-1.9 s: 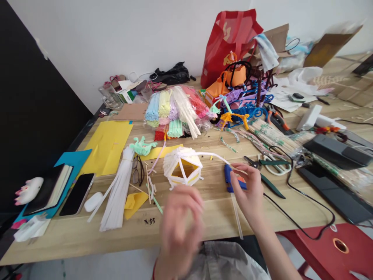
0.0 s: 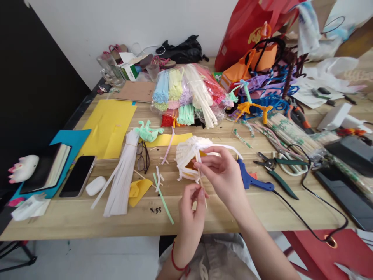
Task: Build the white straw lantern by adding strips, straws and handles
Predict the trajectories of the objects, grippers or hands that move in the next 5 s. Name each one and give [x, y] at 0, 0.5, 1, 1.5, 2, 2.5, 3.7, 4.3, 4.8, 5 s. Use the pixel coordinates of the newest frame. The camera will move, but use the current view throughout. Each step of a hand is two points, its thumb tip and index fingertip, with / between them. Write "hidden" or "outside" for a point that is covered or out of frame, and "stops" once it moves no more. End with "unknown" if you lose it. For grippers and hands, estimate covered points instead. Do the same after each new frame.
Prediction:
green-handled cutters: [277, 170] [277, 170] [277, 170] [277, 170] [277, 170] [277, 170] [293, 176] [262, 200] [259, 198] [256, 195]
long wooden stick: [202, 185] [200, 170] [199, 167] [198, 166] [197, 167] [197, 166] [237, 174] [251, 184] [247, 182] [245, 179]
left hand: [202, 191]/[203, 191] [201, 182]/[200, 177] [200, 177]/[206, 186] [200, 178]/[205, 185] [199, 177]/[205, 182] [199, 176]/[205, 183] [236, 185]/[232, 201] [250, 196]/[245, 202] [244, 195]/[244, 201] [242, 193]/[244, 195]
right hand: [196, 164]/[205, 154] [197, 165]/[206, 155] [195, 164]/[206, 156] [197, 165]/[207, 156] [197, 165]/[207, 155] [197, 164]/[207, 155] [286, 186]/[278, 162] [267, 210]/[250, 184] [264, 208]/[252, 191] [261, 206]/[249, 190]

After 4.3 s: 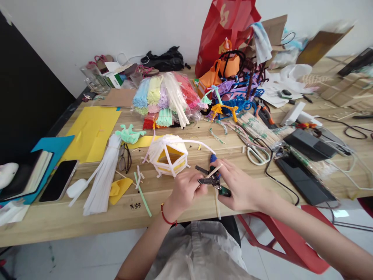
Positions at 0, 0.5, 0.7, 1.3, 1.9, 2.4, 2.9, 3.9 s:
green-handled cutters: [214, 183] [214, 182] [213, 181] [214, 192] [216, 185] [243, 160] [244, 158] [246, 159]
long wooden stick: [212, 173] [210, 172] [209, 170] [196, 214] [198, 140] stops
short wooden stick piece: hidden hidden hidden hidden [198, 174] [162, 181] [136, 174] hidden
left hand: [205, 181]/[204, 187] [203, 181]/[204, 187] [202, 180]/[204, 181] [207, 198]/[214, 185] [204, 189]/[207, 170] [167, 194]/[169, 191] [141, 182]/[138, 184] [177, 112]/[180, 112]
right hand: [223, 192]/[210, 172] [222, 192]/[213, 178] [221, 191]/[212, 178] [222, 209]/[209, 202] [222, 201]/[202, 184] [238, 169]/[237, 153] [237, 158]/[243, 146] [179, 114]/[179, 113]

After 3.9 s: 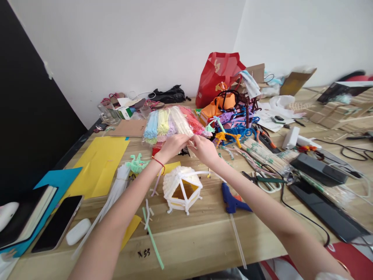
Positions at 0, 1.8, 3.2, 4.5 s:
white and yellow lantern: [182, 188] [179, 172] stops
left hand: [188, 143]/[190, 142] [185, 196]/[187, 187] [187, 198]/[191, 189] [187, 194]/[186, 187]

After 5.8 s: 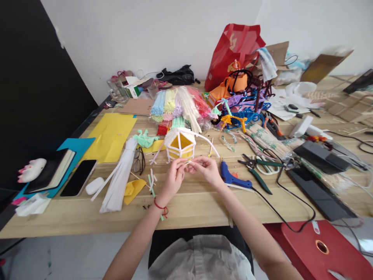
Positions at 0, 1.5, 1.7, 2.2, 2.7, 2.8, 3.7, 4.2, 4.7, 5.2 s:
white pipe cleaner: [224, 184] [164, 200] [164, 203] [164, 216] [162, 218] [162, 216] [169, 202] [170, 202] [170, 202] [171, 205]
left hand: [184, 166]/[186, 161] [182, 162]/[181, 166] [187, 164]/[185, 170] [191, 167]/[193, 164] [187, 166]/[192, 162] [187, 165]/[191, 163] [188, 166]/[189, 168] [186, 165]/[187, 168] stops
right hand: [192, 164]/[191, 164] [191, 166]/[190, 165] [193, 163]/[192, 162] [193, 160]/[193, 161] [191, 162]/[191, 163] [192, 162]/[190, 166] [189, 165]/[192, 172] [189, 165]/[188, 169] [189, 166]/[188, 171] [190, 169]/[185, 167]

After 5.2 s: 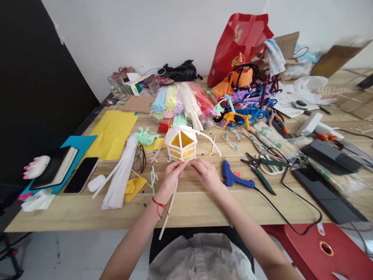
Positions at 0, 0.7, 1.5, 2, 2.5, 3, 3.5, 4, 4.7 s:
right hand: [191, 168]/[186, 167] [191, 165]/[190, 171] [192, 164]/[191, 165] [190, 165]/[188, 167] [192, 164]/[190, 173] [189, 168]/[189, 172] [187, 169]/[189, 173] [188, 170]/[191, 176] [189, 165]/[193, 176]

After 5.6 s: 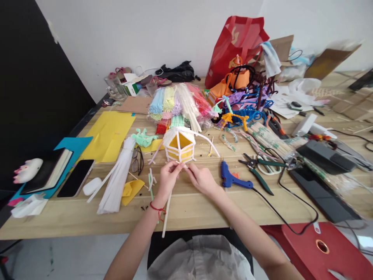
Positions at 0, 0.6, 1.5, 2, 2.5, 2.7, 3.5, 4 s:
white pipe cleaner: [169, 202] [170, 199] [174, 196] [176, 198] [184, 164] stops
left hand: [184, 164]/[182, 169] [187, 166]/[188, 166] [178, 162]/[182, 156] [186, 166]/[179, 158] [185, 166]/[185, 166] stops
right hand: [186, 171]/[187, 174] [191, 163]/[197, 171] [187, 168]/[187, 173] [189, 167]/[189, 171] [191, 165]/[195, 175] [191, 166]/[197, 176] [189, 163]/[189, 177] [186, 169]/[188, 175]

